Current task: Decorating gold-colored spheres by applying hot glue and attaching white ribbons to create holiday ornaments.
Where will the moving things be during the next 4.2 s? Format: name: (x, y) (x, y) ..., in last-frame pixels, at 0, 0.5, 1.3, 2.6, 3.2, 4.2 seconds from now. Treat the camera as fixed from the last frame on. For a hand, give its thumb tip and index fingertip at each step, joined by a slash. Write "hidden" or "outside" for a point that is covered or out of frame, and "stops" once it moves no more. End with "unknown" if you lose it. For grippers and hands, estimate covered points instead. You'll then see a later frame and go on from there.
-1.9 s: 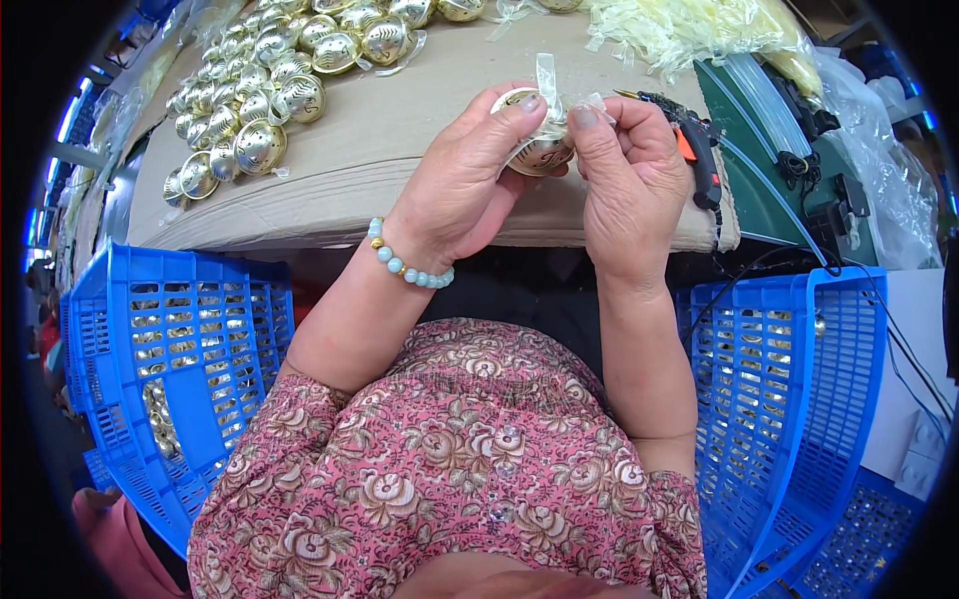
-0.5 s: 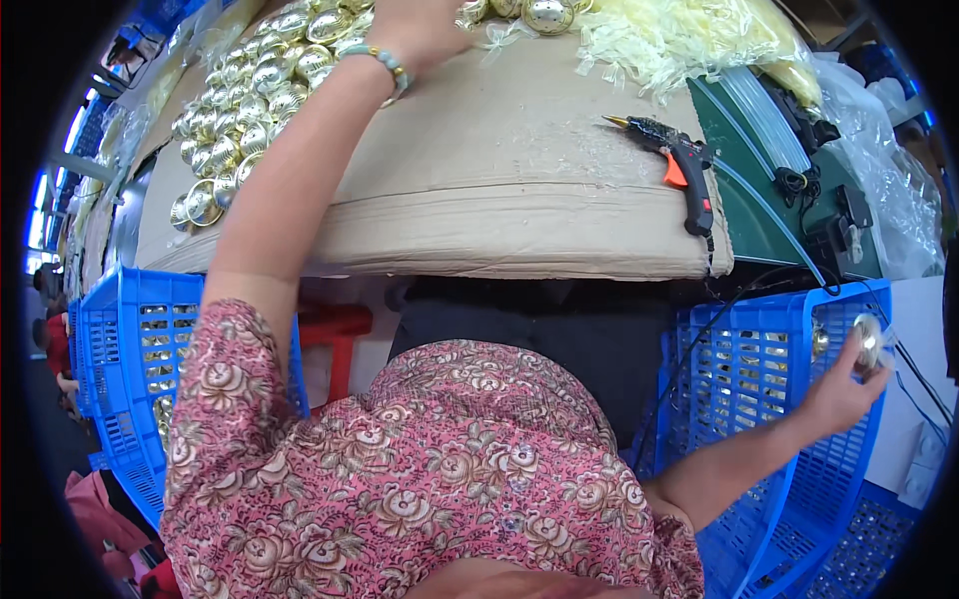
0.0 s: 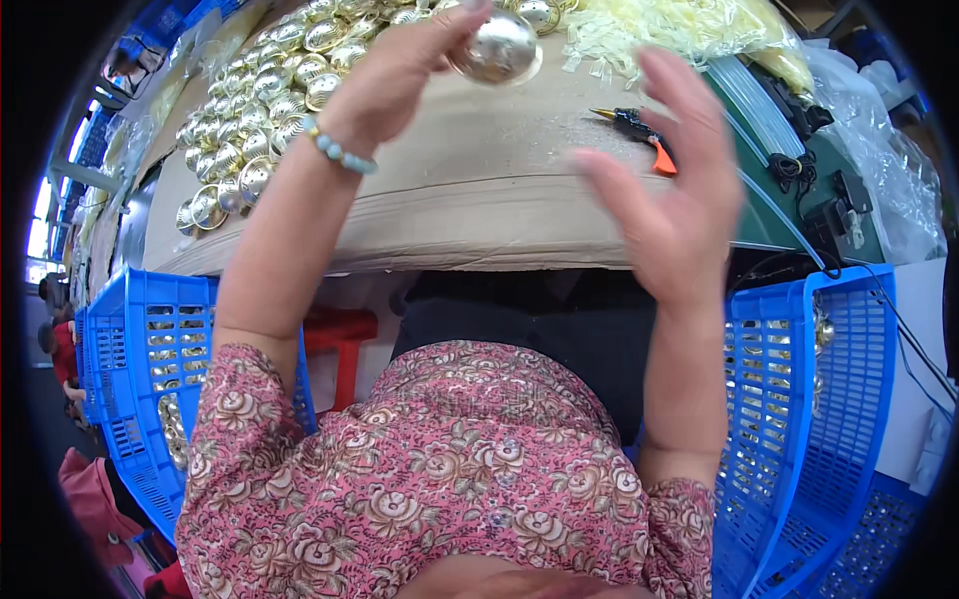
black and orange hot glue gun: (647, 130) (647, 130) (647, 130) (647, 130) (677, 132) (623, 148)
gold sphere ornament: (494, 46) (547, 109) (545, 186) (534, 228) (486, 153) (499, 143)
left hand: (487, 20)/(498, 37) (546, 105)/(572, 74) (479, 120)/(551, 123) (551, 193)/(577, 201) (455, 110)/(493, 119) (462, 107)/(510, 108)
right hand: (593, 142)/(647, 66) (563, 92)/(561, 86) (565, 178)/(568, 146) (556, 170)/(540, 150) (697, 162)/(701, 172) (631, 195)/(629, 156)

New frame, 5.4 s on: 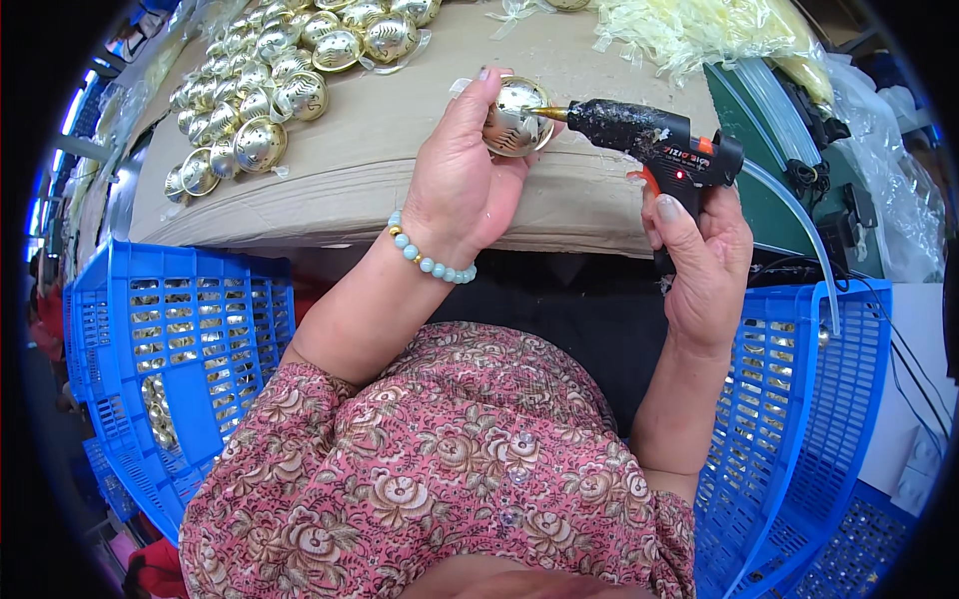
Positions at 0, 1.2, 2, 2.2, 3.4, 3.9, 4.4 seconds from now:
black and orange hot glue gun: (667, 148) hidden (723, 160) stops
gold sphere ornament: (514, 117) (403, 108) (487, 106) (522, 116) (551, 126) (553, 135) (562, 142)
white ribbon bow: hidden (517, 17) (567, 78) (587, 96) (578, 114) (569, 117) (577, 131)
left hand: (477, 75)/(512, 74) (370, 81)/(408, 72) (459, 54)/(504, 58) (495, 54)/(542, 68) (550, 94)/(572, 92) (542, 87)/(562, 102) (549, 87)/(579, 105)
right hand: (665, 195)/(670, 151) (524, 6)/outside (574, 71)/(574, 60) (604, 89)/(594, 79) (608, 109)/(605, 103) (595, 120)/(593, 123) (625, 126)/(608, 107)

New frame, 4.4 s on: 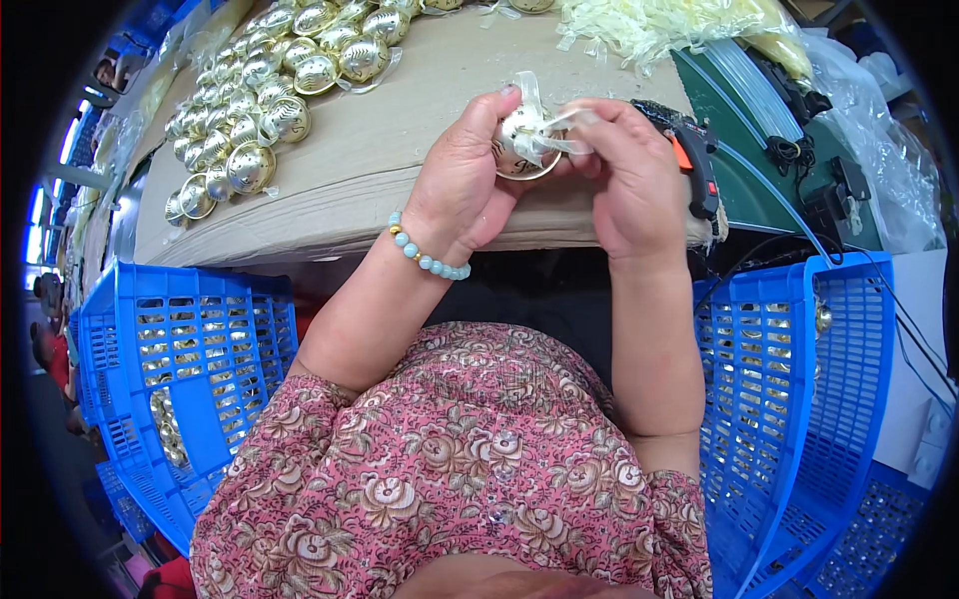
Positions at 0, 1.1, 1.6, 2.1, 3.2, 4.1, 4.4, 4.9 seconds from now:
black and orange hot glue gun: (688, 139) (688, 139) (688, 139) (688, 139) (712, 119) (623, 121) (633, 121) (699, 116)
gold sphere ornament: hidden (438, 51) (508, 110) (529, 158) (484, 115) (500, 114) (502, 115) (466, 115)
left hand: (509, 90)/(541, 104) (441, 46)/(444, 15) (480, 70)/(521, 68) (521, 95)/(568, 135) (456, 75)/(496, 79) (470, 76)/(502, 82) (473, 76)/(511, 81) (441, 82)/(474, 81)
right hand: (586, 119)/(570, 103) (689, 111)/(669, 96) (571, 87)/(566, 74) (559, 83)/(568, 61) (725, 153)/(721, 152) (622, 161)/(619, 142) (631, 160)/(626, 146) (704, 100)/(716, 106)

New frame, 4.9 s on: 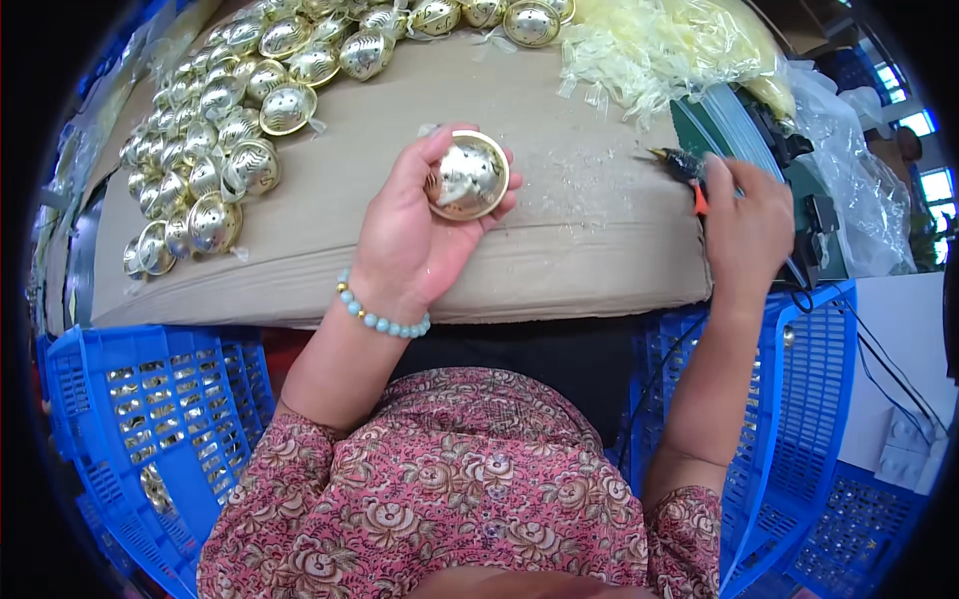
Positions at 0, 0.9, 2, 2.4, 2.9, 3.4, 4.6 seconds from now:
black and orange hot glue gun: (695, 172) (716, 208) stops
gold sphere ornament: (466, 175) (504, 188) (519, 199) (511, 205) (504, 189) (815, 307) hidden
white ribbon bow: hidden (566, 177) (553, 193) (515, 195) (505, 170) hidden hidden
left hand: (439, 134)/(476, 134) (483, 144)/(525, 132) (518, 166)/(537, 155) (487, 159)/(520, 165) (469, 134)/(522, 145) (562, 16)/(550, 5) (535, 91)/(564, 126)
right hand: (707, 164)/(715, 167) (562, 157)/(564, 148) (574, 182)/(574, 180) (540, 179)/(540, 177) (555, 173)/(567, 142) (804, 317)/(839, 319) (604, 172)/(608, 155)

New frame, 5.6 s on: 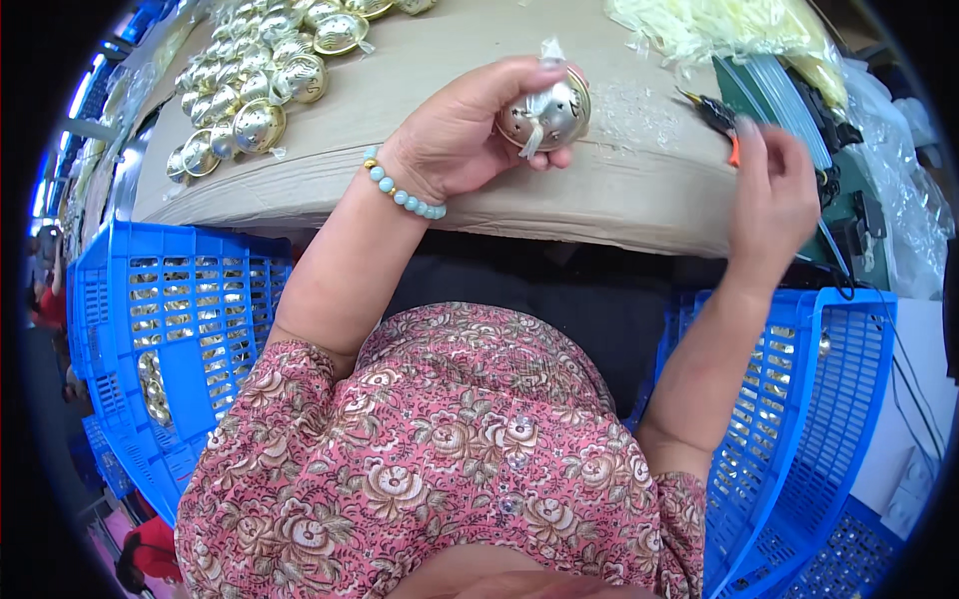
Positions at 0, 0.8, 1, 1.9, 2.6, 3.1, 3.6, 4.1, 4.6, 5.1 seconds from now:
black and orange hot glue gun: (727, 123) (694, 114) (672, 114) (688, 103) hidden hidden (727, 133) stops
gold sphere ornament: (545, 109) (534, 90) (538, 89) (524, 82) (453, 66) (491, 78) (523, 84) (540, 100) (531, 105) (526, 116)
white ribbon bow: outside outside outside outside outside (531, 60) (590, 68) (541, 107) (550, 101) (533, 96)
left hand: (554, 64)/(580, 95) (522, 34)/(572, 73) (525, 35)/(570, 73) (513, 31)/(553, 64) (432, 34)/(471, 38) (474, 23)/(531, 43) (493, 27)/(543, 46) (491, 28)/(575, 68) (531, 73)/(566, 75) (505, 67)/(542, 85)
right hand: (749, 129)/(756, 136) (705, 170)/(697, 132) (681, 171)/(676, 127) (699, 147)/(684, 122) (564, 1)/outside (580, 76)/(575, 65) (624, 86)/(626, 62) (580, 91)/(573, 89) (579, 90)/(583, 92) (557, 85)/(557, 96)

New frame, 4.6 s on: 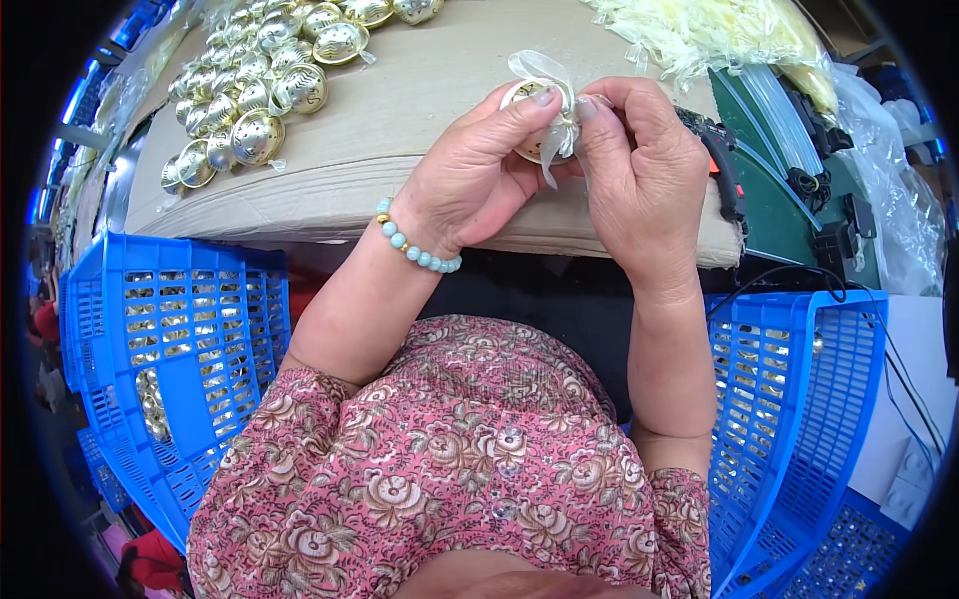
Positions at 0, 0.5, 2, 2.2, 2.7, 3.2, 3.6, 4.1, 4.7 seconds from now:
gold sphere ornament: hidden hidden (521, 39) (559, 66) (581, 104) (592, 121) (591, 149) (593, 144) (613, 175)
white ribbon bow: (563, 120) (544, 114) hidden hidden hidden hidden hidden hidden hidden
left hand: (541, 90)/(573, 91) (512, 82)/(548, 100) (515, 1)/(538, 18) (544, 18)/(582, 46) (558, 46)/(604, 77) (563, 72)/(611, 92) (580, 110)/(625, 120) (595, 130)/(626, 116) (659, 148)/(663, 162)
right hand: (586, 107)/(590, 109) (565, 102)/(564, 112) (702, 128)/(726, 88) (584, 105)/(611, 45) (619, 130)/(626, 108) (663, 151)/(671, 96) (670, 141)/(672, 136) (702, 144)/(725, 146) (697, 145)/(713, 139)

